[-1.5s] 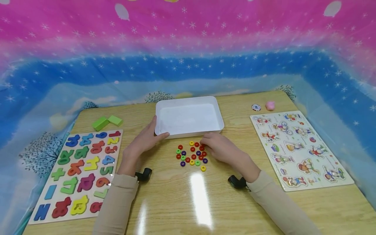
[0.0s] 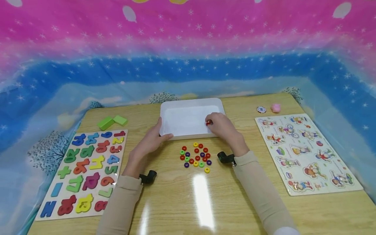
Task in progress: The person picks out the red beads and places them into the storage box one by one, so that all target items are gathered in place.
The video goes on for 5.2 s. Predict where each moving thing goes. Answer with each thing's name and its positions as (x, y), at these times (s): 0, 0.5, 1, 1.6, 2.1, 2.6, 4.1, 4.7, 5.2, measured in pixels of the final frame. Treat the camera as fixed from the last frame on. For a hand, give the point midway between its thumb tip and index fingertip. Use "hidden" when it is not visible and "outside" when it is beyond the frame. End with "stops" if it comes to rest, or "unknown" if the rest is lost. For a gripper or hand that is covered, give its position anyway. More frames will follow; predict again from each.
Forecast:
red bead: (206, 150) (206, 150) (206, 150) (204, 149) (201, 126) stops
right hand: (208, 123) (204, 132) (205, 148) (203, 149) (201, 129) (201, 123) (207, 157) (208, 158) (208, 153)

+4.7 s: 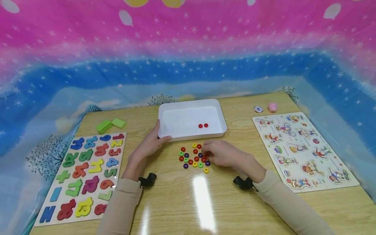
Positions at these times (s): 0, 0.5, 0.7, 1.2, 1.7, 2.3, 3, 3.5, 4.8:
red bead: (207, 155) (207, 151) (207, 143) (211, 124) stops
red bead: (199, 146) (199, 146) (199, 146) (199, 146) (199, 146) (199, 146) (198, 146) (199, 131) hidden
right hand: (207, 158) (206, 154) (206, 144) (210, 125) (210, 124) (205, 135) (198, 148) (199, 133) (199, 131)

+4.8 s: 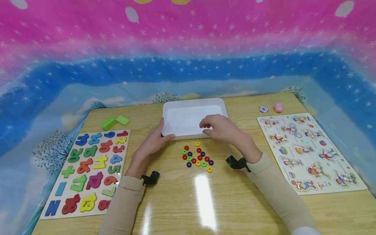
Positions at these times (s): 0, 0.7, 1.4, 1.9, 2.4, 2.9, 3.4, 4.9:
red bead: (199, 150) (198, 150) (200, 130) (207, 119) stops
red bead: (200, 158) (200, 158) (200, 158) (200, 158) (200, 158) (200, 158) (200, 158) (200, 121)
right hand: (203, 130) (199, 151) (200, 132) (206, 119) (205, 120) (201, 134) (200, 157) (200, 122)

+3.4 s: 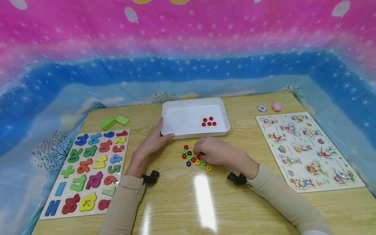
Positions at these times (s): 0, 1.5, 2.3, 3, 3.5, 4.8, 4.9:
red bead: (199, 157) (199, 121) stops
red bead: (206, 158) (206, 158) (206, 158) (206, 158) (206, 157) (197, 125) (197, 125)
right hand: (199, 156) (199, 121) (206, 123) (207, 158) (207, 159) (198, 124) (198, 124)

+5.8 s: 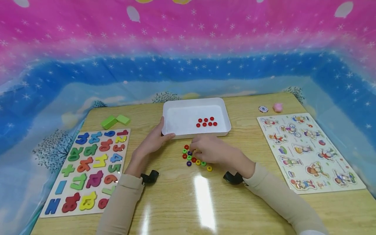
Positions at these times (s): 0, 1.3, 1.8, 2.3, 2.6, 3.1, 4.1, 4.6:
red bead: (194, 160) (192, 140) (193, 122) stops
red bead: (186, 147) (186, 147) (186, 147) (186, 147) (186, 147) (186, 147) (185, 147) (188, 132)
right hand: (194, 154) (192, 143) (191, 124) (193, 121) (192, 123) (189, 140) (186, 148) (189, 134)

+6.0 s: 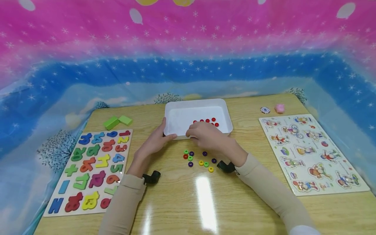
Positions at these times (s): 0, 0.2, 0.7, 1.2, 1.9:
red bead: (186, 157) (186, 157) hidden hidden (190, 131)
right hand: (190, 138) (186, 149) (185, 158) (184, 158) (190, 133)

